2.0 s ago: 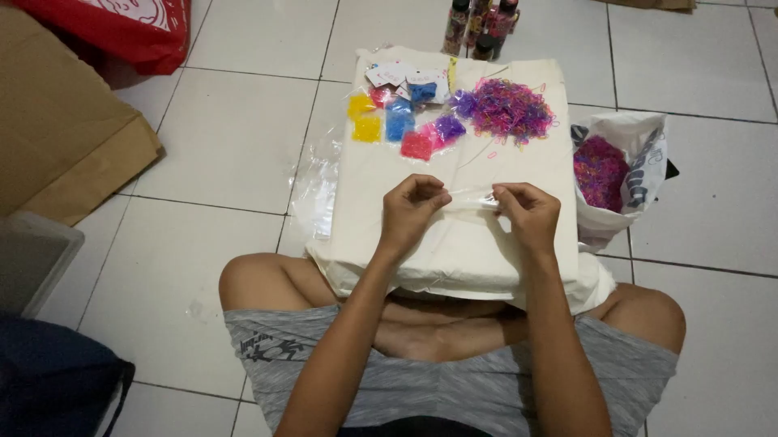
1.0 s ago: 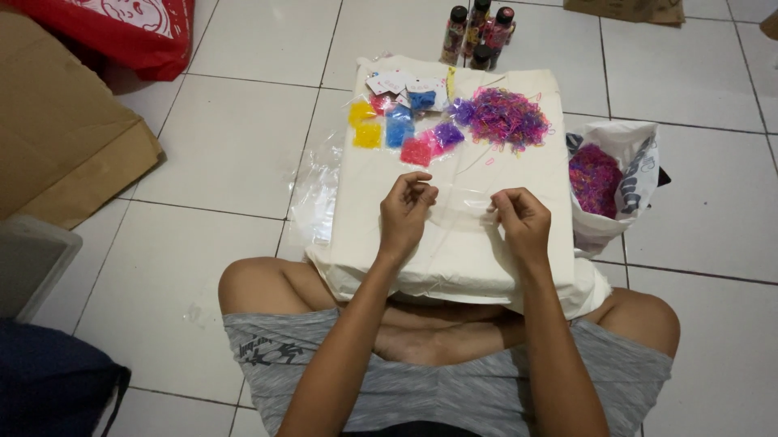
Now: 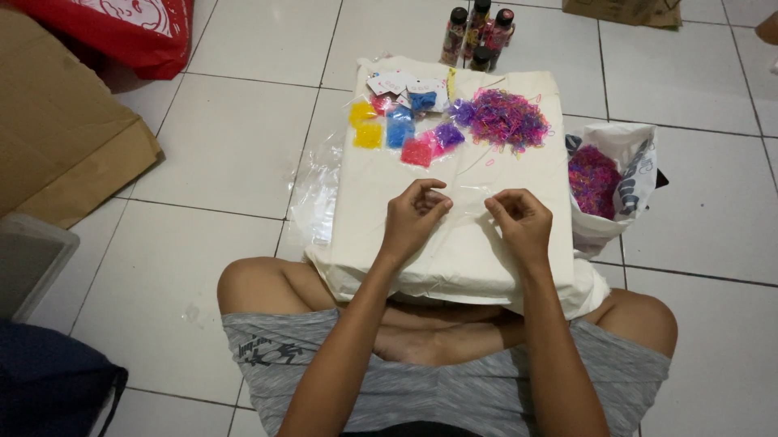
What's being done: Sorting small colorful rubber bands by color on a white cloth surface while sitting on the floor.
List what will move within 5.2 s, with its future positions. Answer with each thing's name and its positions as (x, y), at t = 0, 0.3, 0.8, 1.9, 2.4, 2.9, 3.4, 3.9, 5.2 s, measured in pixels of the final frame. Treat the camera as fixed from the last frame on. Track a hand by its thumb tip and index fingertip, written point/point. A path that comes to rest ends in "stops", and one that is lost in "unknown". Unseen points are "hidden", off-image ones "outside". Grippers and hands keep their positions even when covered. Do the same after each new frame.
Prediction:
small clear plastic bag: (468, 206) (471, 209) (470, 202) (453, 204) (311, 190) hidden hidden hidden hidden
pink rubber band: (489, 163) (489, 163) (489, 163) (489, 163) hidden hidden hidden (453, 175) (422, 180)
left hand: (449, 206)/(444, 187) (454, 216)/(448, 192) (453, 210)/(446, 190) (453, 220)/(447, 180) (325, 187)/(294, 173) (316, 198)/(276, 184) (450, 179)/(453, 162) (448, 176)/(446, 175) (421, 190)/(419, 177)
right hand: (488, 203)/(495, 201) (488, 199)/(494, 200) (485, 205)/(493, 200) (508, 192)/(505, 182) (493, 165)/(492, 164) (472, 159)/(469, 163) (495, 161)/(497, 151) (492, 156)/(491, 154) (506, 165)/(501, 155)

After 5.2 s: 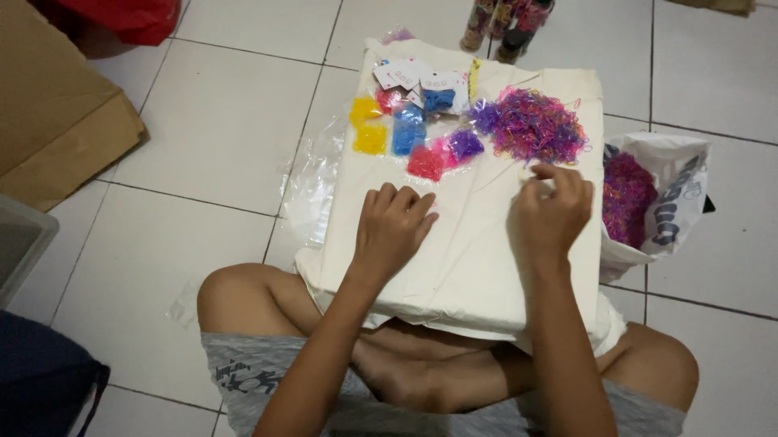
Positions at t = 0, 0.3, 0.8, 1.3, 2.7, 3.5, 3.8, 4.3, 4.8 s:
pink rubber band: (435, 203) (431, 197) (385, 192) (384, 189) (370, 189) stops
yellow rubber band: hidden hidden hidden (458, 206) (448, 212) (448, 212) (448, 212) (447, 211) (442, 201)
left hand: (433, 212)/(432, 197) (429, 203)/(426, 202) (376, 192)/(376, 188) (381, 192)/(378, 188) (379, 189)/(370, 178) (405, 204)/(393, 181) (439, 225)/(442, 196) (444, 209)/(441, 209) (439, 206)/(437, 202)
right hand: (536, 186)/(531, 175) (530, 186)/(529, 177) (513, 180)/(508, 185) (460, 206)/(462, 205) (548, 189)/(557, 181) (458, 207)/(457, 207) (517, 186)/(512, 181) (547, 179)/(556, 171) (553, 184)/(556, 183)

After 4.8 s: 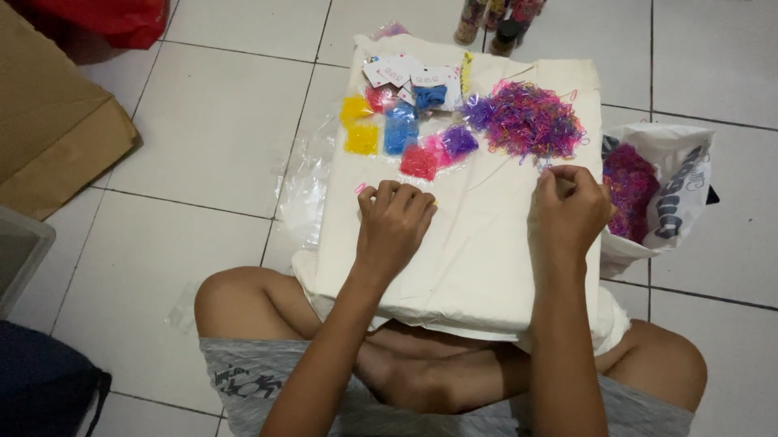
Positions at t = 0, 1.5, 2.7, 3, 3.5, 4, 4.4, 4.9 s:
orange-red rubber band: hidden (512, 202) (496, 222) stops
blue rubber band: hidden hidden (533, 177) (524, 193) (524, 193) (524, 193) (526, 191) (475, 214)
bright pink rubber band: hidden hidden hidden (542, 193) (560, 210) hidden hidden hidden
left hand: (432, 205)/(430, 200) (435, 216)/(435, 199) (429, 205)/(426, 191) (426, 205)/(423, 190) (423, 204)/(421, 192) (422, 202)/(420, 190) (408, 195)/(413, 181) (396, 191)/(401, 176)
right hand: (549, 178)/(552, 177) (501, 209)/(505, 204) (541, 193)/(539, 179) (549, 199)/(543, 198) (561, 214)/(563, 213) (540, 185)/(542, 183) (533, 197)/(536, 196) (500, 206)/(504, 208)

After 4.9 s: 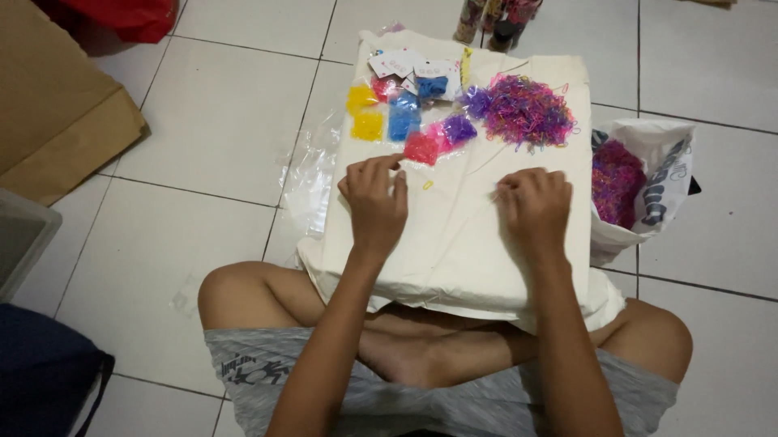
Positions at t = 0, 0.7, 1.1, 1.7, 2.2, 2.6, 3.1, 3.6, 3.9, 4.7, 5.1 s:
blue rubber band: (474, 196) (403, 228) stops
left hand: (401, 172)/(406, 157) (364, 172)/(364, 157) (369, 172)/(372, 161) (379, 172)/(381, 160) (384, 173)/(386, 163) (384, 173)/(386, 163) (414, 189)/(416, 179) (415, 189)/(417, 180) (438, 201)/(439, 191) (394, 210)/(396, 211) (401, 222)/(408, 214)
right hand: (499, 188)/(502, 189) (405, 227)/(405, 226) (438, 209)/(432, 205) (507, 200)/(510, 194) (521, 179)/(518, 184) (532, 157)/(535, 155) (522, 167)/(525, 163) (528, 166)/(529, 164) (456, 191)/(456, 194) (515, 176)/(514, 170) (478, 181)/(477, 178)

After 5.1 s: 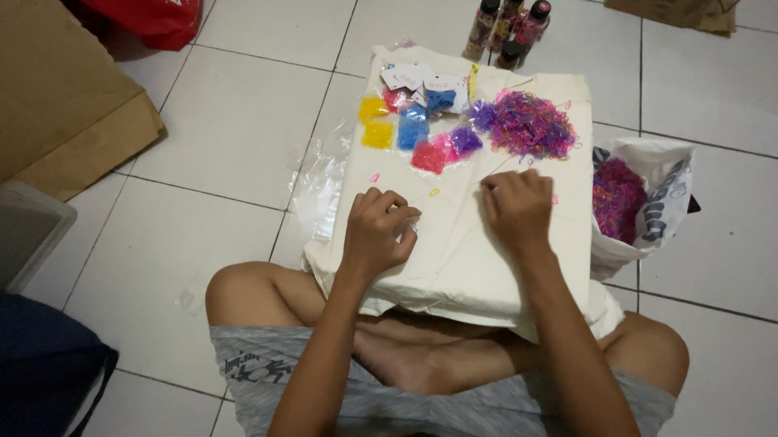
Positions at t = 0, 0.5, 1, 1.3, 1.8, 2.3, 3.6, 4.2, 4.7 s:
left hand: (411, 223)/(418, 216) (453, 198)/(447, 187) (429, 185)/(429, 185) (426, 185)/(426, 184) (417, 180)/(416, 179) (416, 179)/(412, 175) stops
right hand: (485, 187)/(484, 185) (551, 168)/(548, 162) (536, 168)/(543, 167) (530, 167)/(537, 167) (514, 187)/(515, 192) (527, 183)/(520, 181) (519, 186)/(517, 188) (521, 187)/(515, 184) (511, 181)/(510, 189)

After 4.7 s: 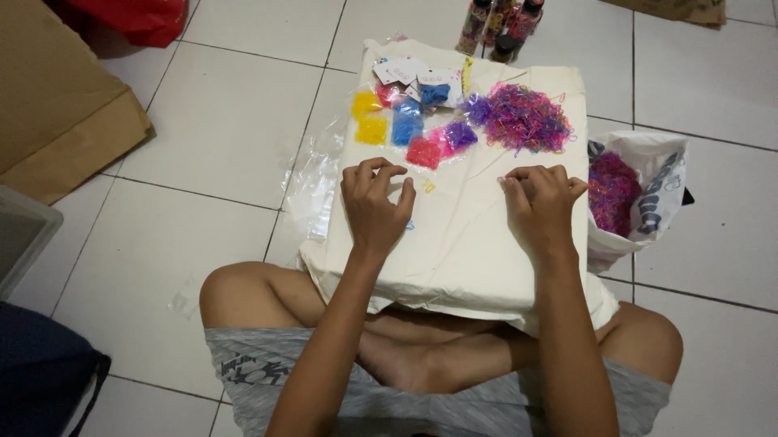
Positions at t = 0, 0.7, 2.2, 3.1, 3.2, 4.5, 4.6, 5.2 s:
left hand: (408, 178)/(405, 173) (408, 179)/(404, 174) (404, 180)/(401, 174) (380, 180)/(392, 173) (395, 207)/(405, 192) (442, 235)/(449, 232) (451, 229)/(458, 229) (373, 170)/(355, 150)
right hand: (506, 177)/(505, 185) (503, 186)/(506, 184) (580, 174)/(581, 173) (455, 214)/(454, 214) (501, 201)/(497, 200) (545, 217)/(540, 214) (543, 215)/(535, 214) (521, 166)/(528, 160)

